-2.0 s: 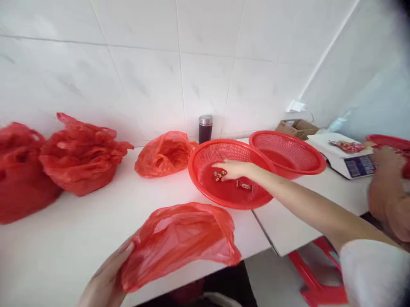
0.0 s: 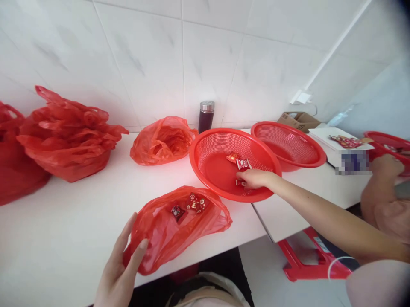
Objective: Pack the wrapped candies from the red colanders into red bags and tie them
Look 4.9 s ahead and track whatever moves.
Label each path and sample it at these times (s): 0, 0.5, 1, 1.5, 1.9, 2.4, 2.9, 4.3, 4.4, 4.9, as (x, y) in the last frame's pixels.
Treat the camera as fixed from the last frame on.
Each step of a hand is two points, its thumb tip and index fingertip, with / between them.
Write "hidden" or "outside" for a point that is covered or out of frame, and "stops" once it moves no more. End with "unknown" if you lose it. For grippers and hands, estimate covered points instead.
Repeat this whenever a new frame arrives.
red plastic bag: (176, 226) (171, 230) (176, 225) (175, 227) (176, 227) (148, 234) (158, 231) (132, 277) (113, 299) (110, 273)
small red candy with pale label: (241, 181) (170, 220) (167, 224) (167, 224) (167, 224) (167, 224) (167, 224) hidden hidden hidden
red-white and orange wrapped candies: (240, 162) (240, 162) (236, 160) (230, 160) (223, 156) (168, 214) (177, 211) hidden hidden hidden
left hand: (148, 236)/(134, 215) (143, 233)/(144, 221) (139, 234)/(136, 219) (128, 243)/(126, 225) (123, 249)/(124, 232) (107, 243)/(114, 250) (106, 246)/(112, 249) unknown
right hand: (247, 189)/(242, 183) (172, 237)/(172, 224) (237, 171)/(234, 150) (235, 167)/(230, 158) (223, 161)/(219, 157) (170, 222)/(154, 202) (185, 217)/(182, 199) (190, 142)/(187, 106) (180, 141)/(172, 109) unknown

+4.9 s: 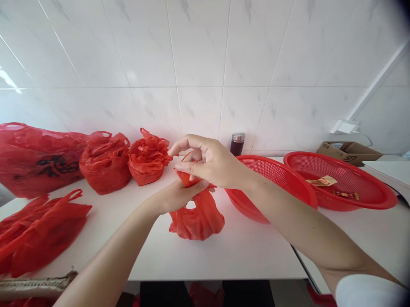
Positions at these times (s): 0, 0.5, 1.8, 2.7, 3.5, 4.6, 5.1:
red plastic bag: (197, 215) (191, 207) (189, 215) (195, 210) (194, 213) (123, 211) (51, 233)
left hand: (212, 184)/(211, 186) (195, 173)/(200, 181) (160, 221)/(166, 222) (179, 201)/(181, 201) (173, 213)/(176, 217) (130, 191)/(126, 194) (67, 211)/(60, 211)
right hand: (181, 164)/(173, 157) (206, 192)/(206, 193) (206, 187)/(206, 192) (207, 192)/(208, 194) (215, 186)/(214, 187) (209, 189)/(210, 184) (207, 190)/(209, 186)

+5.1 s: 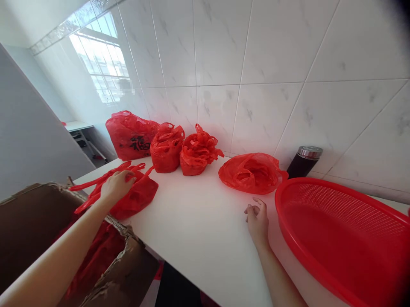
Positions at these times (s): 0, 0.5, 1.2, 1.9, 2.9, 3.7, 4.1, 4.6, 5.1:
red plastic bag: hidden hidden (249, 171) (254, 174) (224, 207) (215, 232) (217, 228) (226, 238) (228, 243)
bundle of empty red bags: (251, 174) (251, 174) (251, 174) (251, 174) (254, 179) (270, 173) stops
left hand: (137, 178)/(134, 175) (168, 201)/(165, 197) (267, 179)/(266, 174) (247, 162)/(245, 168) (205, 195)/(207, 204) (187, 216)/(186, 222) (189, 218)/(184, 209) (188, 214)/(197, 211) (197, 235)/(209, 213)
right hand: (250, 204)/(252, 200) (250, 205)/(251, 200) (252, 203)/(252, 195) (242, 205)/(245, 190) (238, 176)/(238, 172) (236, 233)/(230, 240) (240, 241)/(242, 222) (262, 280)/(249, 241) (254, 267)/(256, 233)

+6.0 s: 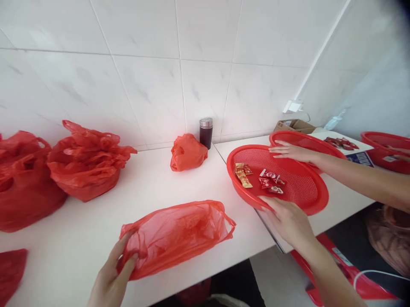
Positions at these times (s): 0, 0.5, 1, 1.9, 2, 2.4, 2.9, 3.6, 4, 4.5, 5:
red plastic bag: (178, 237) (193, 246) (193, 243) (194, 239) (194, 235) (192, 232) (183, 247) stops
red plastic colander: (277, 180) (242, 173) stops
gold wrapped candy bar: (243, 177) (243, 177) (216, 167) (192, 222) stops
red candy packet with white dots: (265, 182) (265, 182) (265, 182) (265, 182) (258, 181) (235, 177) (186, 213) (174, 228) (176, 228) (178, 232) (181, 234)
dark red candy packet: (275, 189) (275, 189) (275, 189) (275, 189) (275, 189) (257, 200) (214, 225) (204, 236) (208, 236) (213, 237) (209, 225)
left hand: (136, 249)/(133, 230) (150, 255)/(148, 235) unknown
right hand: (268, 207)/(259, 197) (225, 167)/(215, 162) (224, 168)/(219, 164) (209, 204)/(196, 194) (222, 175)/(214, 168) (241, 184)/(234, 180) (196, 219)/(190, 215) (185, 221)/(193, 231) (187, 219)/(194, 227) (188, 223)/(195, 231) (192, 213)/(188, 212)

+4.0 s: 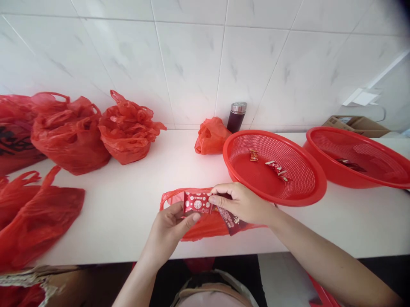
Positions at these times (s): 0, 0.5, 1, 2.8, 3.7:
red plastic bag: (202, 222) (202, 222) (202, 222) hidden (207, 214)
dark red candy packet: (231, 219) (236, 222) (228, 210) (212, 212) (212, 212)
red and white KitKat packet: (277, 170) (277, 170) (277, 170) (259, 158) (227, 187)
left hand: (198, 210)/(200, 211) (195, 213)/(203, 219) (171, 209)/(172, 205) unknown
right hand: (210, 198)/(215, 207) (212, 201)/(216, 211) (214, 194)/(209, 192) (259, 166)/(255, 154) (232, 189)/(227, 182)

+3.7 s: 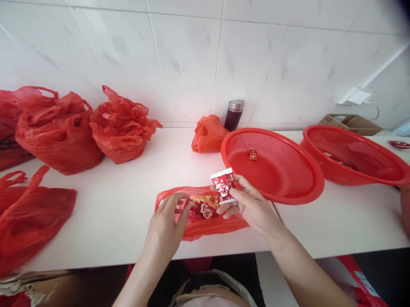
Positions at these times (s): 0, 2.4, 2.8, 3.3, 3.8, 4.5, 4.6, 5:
red plastic bag: (200, 216) (200, 216) (211, 214) (204, 219) (184, 195) (188, 208) (188, 210) (178, 197)
red and white KitKat packet: (224, 186) (216, 201) (216, 201) hidden hidden hidden hidden hidden
left hand: (189, 204)/(189, 201) (156, 217)/(152, 206) (170, 210)/(166, 204) (124, 185)/(128, 166) (113, 162)/(116, 163) (175, 148)/(179, 161) (176, 148)/(182, 164) (170, 185)/(180, 190)
right hand: (229, 188)/(224, 181) (234, 189)/(222, 177) (276, 222)/(266, 209) (292, 176)/(283, 171) (260, 135)/(251, 130) (182, 150)/(168, 143) (190, 152)/(181, 151) (187, 157)/(174, 155)

